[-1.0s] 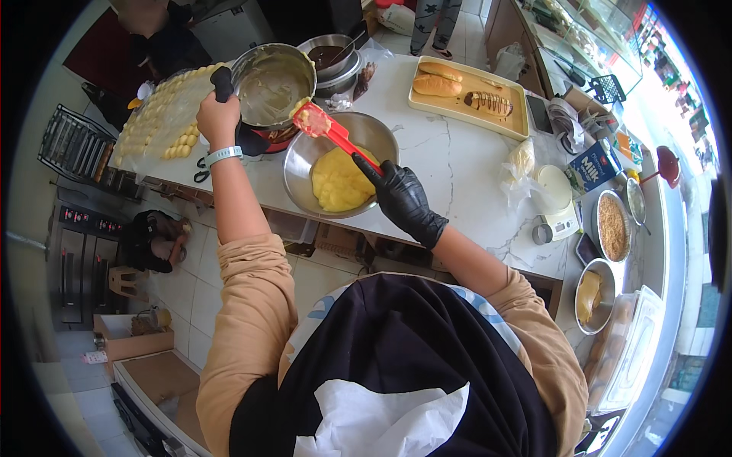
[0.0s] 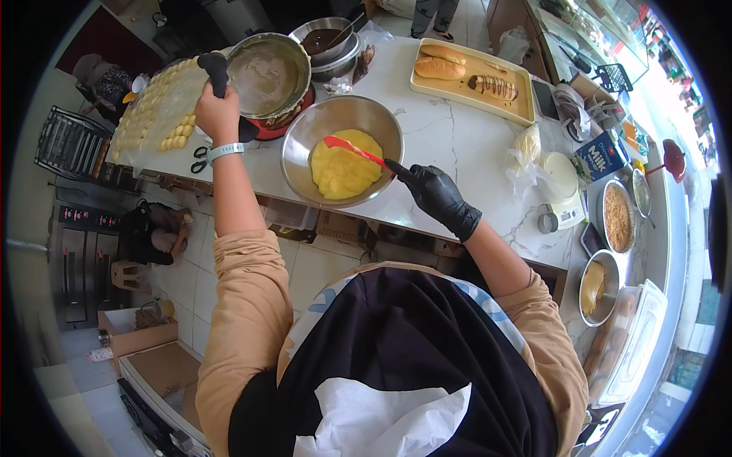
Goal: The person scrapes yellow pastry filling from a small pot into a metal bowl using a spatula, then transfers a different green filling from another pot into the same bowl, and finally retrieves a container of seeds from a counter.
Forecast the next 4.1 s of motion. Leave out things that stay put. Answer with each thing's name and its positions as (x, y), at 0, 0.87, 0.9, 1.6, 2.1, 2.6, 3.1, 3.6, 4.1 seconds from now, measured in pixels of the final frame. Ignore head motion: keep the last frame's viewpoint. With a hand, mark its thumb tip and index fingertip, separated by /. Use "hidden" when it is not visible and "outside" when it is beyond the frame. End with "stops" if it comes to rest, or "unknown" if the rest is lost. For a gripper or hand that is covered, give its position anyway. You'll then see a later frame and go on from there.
small steel pot: (268, 77) (442, 81) (454, 94) (477, 170) (492, 177) stops
red spatula: (357, 151) (499, 125) (502, 143) (500, 206) stops
black cloth: (216, 75) (402, 28) (424, 39) (460, 130) (437, 117) stops
small metal ring cutter: (548, 223) (548, 223) (548, 223) (548, 223) (545, 224) (532, 185) (480, 167) stops
left hand: (229, 82)/(220, 74) (405, 37)/(396, 21) (426, 50)/(419, 32) (478, 126)/(468, 122) (479, 117)/(476, 98) (444, 206)/(440, 202) (421, 202)/(425, 198) (446, 189)/(438, 197) (441, 181)/(441, 192)
right hand: (412, 178)/(388, 154) (543, 197)/(549, 174) (544, 202)/(549, 182) (512, 230)/(528, 212) (545, 235)/(556, 226) (540, 203)/(542, 196) (542, 198)/(544, 191) (633, 171)/(635, 171) (612, 156)/(610, 144)

